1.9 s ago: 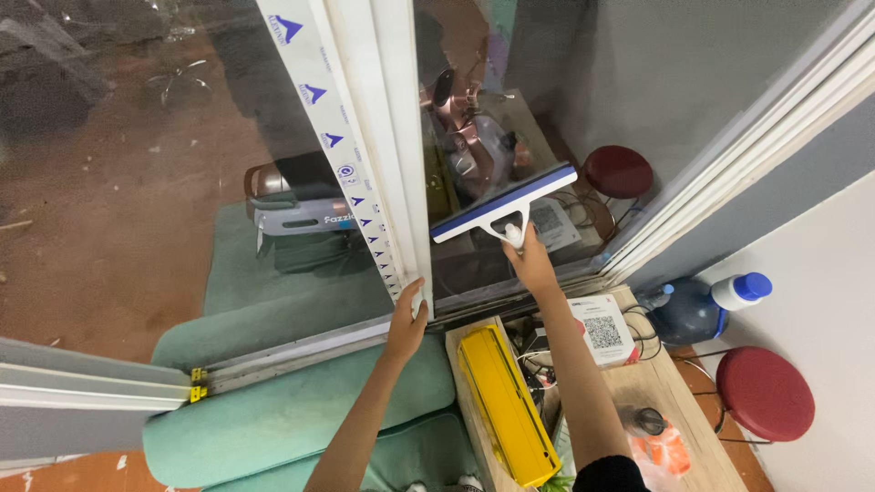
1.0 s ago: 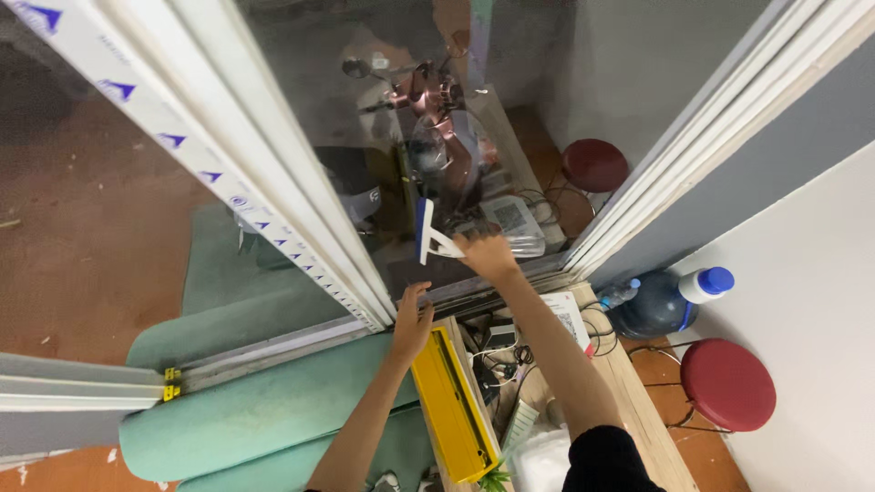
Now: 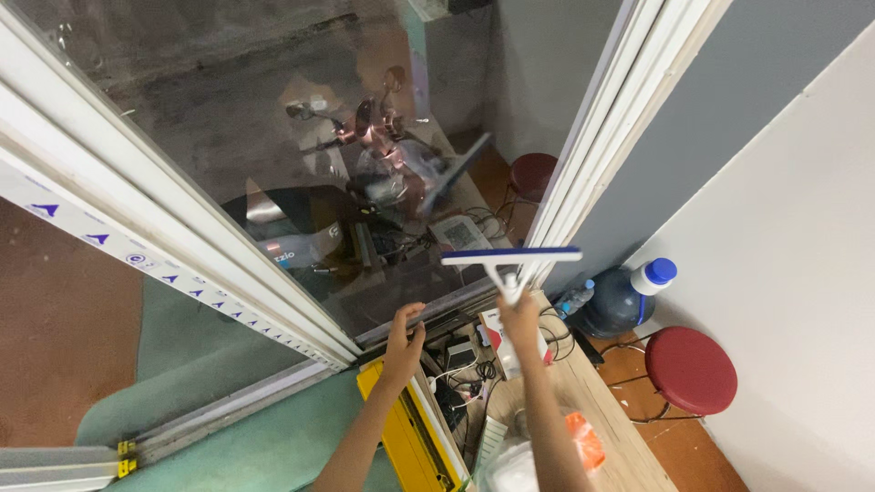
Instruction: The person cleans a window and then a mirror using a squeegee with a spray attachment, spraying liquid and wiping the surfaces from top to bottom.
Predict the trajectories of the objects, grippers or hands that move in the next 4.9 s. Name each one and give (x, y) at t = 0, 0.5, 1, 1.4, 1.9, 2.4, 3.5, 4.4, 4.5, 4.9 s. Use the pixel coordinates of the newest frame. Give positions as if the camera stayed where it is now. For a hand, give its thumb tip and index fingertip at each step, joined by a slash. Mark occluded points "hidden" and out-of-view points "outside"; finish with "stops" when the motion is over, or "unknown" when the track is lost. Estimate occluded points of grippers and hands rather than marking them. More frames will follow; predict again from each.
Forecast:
white and blue squeegee with clear spray bottle handle: (510, 282) (407, 327) (190, 423) outside outside outside outside outside outside outside
left hand: (422, 324)/(422, 307) (359, 357)/(355, 341) (176, 475)/(180, 451) outside outside outside outside outside outside outside
right hand: (499, 298)/(507, 293) (391, 340)/(391, 348) (164, 453)/(171, 453) outside outside outside outside outside outside outside

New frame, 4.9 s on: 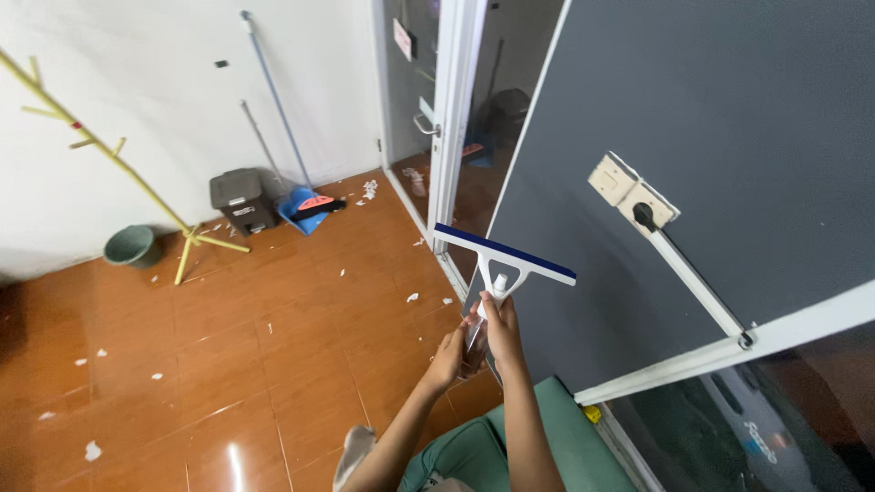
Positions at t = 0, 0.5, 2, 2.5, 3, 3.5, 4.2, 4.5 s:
white and blue squeegee with clear spray bottle handle: (499, 284) (485, 281) (210, 252) (76, 233) outside outside outside outside
left hand: (462, 320)/(480, 351) (448, 311)/(465, 330) (216, 291)/(238, 292) (99, 285)/(114, 277) outside outside outside outside
right hand: (486, 295)/(480, 292) (471, 287)/(467, 289) (201, 264)/(202, 265) (78, 243)/(83, 248) outside outside outside outside

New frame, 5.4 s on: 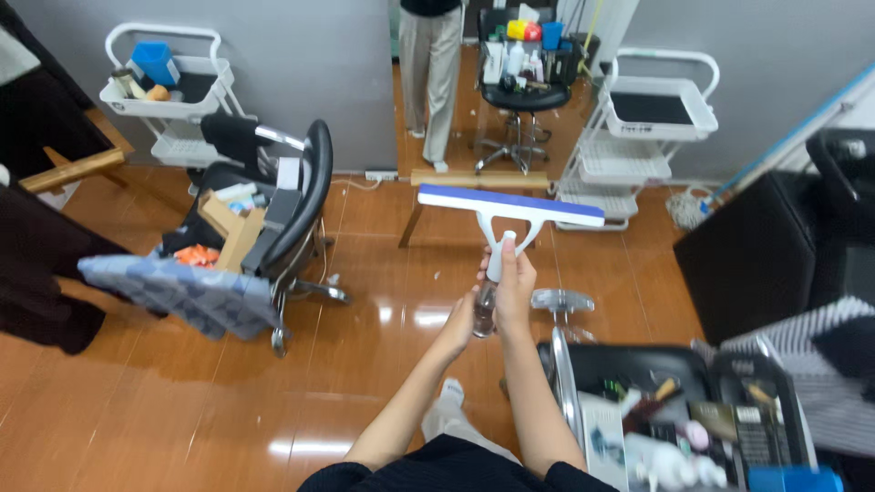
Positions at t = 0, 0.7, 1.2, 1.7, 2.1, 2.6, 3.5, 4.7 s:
white and blue squeegee with clear spray bottle handle: (507, 242) (525, 210) (500, 180) (500, 179) (530, 199) (583, 219) (733, 267) (442, 200)
left hand: (472, 288)/(494, 309) (486, 252)/(500, 262) (410, 211)/(422, 209) (402, 182)/(414, 184) (405, 189)/(417, 192) (451, 197)/(461, 201) (493, 225)/(504, 228) (422, 245)/(441, 263)
right hand: (513, 245)/(491, 254) (531, 199)/(511, 227) (502, 170)/(487, 199) (500, 173)/(484, 194) (531, 191)/(517, 210) (594, 209)/(574, 225) (747, 262)/(712, 276) (436, 198)/(434, 204)

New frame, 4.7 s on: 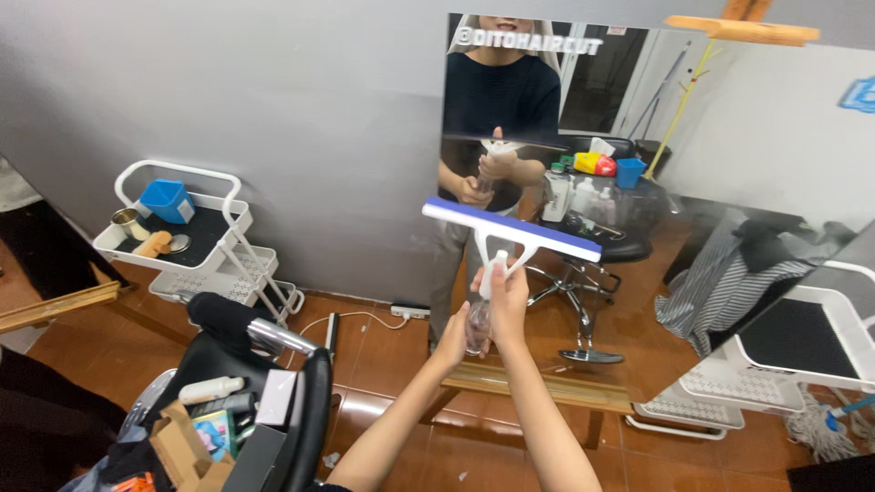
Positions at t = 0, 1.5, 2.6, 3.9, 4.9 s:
white and blue squeegee with clear spray bottle handle: (500, 260) (549, 257) (635, 185) (523, 152) (748, 210)
left hand: (469, 305)/(489, 329) (442, 208)/(460, 205) (419, 207)/(430, 200) (397, 204)/(383, 196) (555, 265)/(530, 241)
right hand: (499, 264)/(494, 268) (528, 257)/(546, 267) (608, 195)/(634, 184) (508, 171)/(551, 161) (711, 216)/(745, 206)

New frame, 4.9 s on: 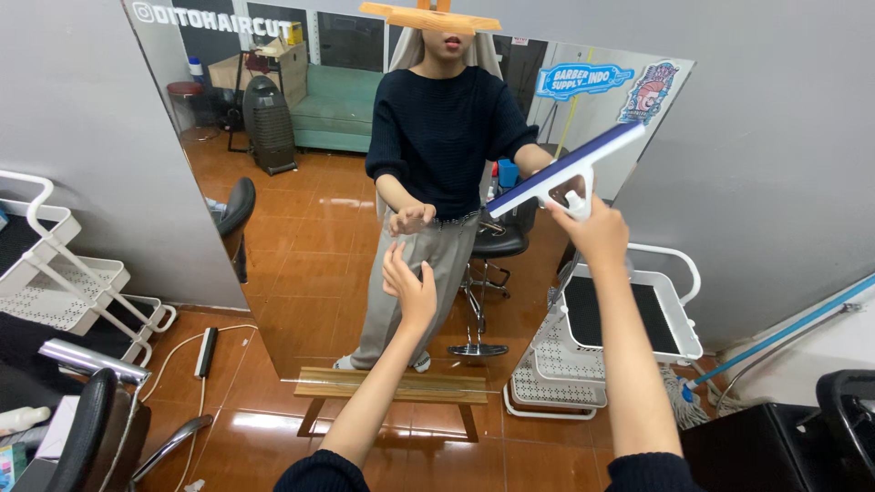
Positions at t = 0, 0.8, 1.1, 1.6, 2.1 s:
white and blue squeegee with clear spray bottle handle: (574, 200) (532, 277) (541, 281) (485, 289) (445, 290)
left hand: (426, 264)/(401, 243) (420, 281)/(396, 262) (412, 291)/(388, 268) (324, 307)/(300, 290) (304, 311)/(271, 299)
right hand: (545, 207)/(574, 196) (516, 269)/(513, 285) (559, 269)/(531, 287) (506, 275)/(477, 291) (463, 275)/(434, 294)

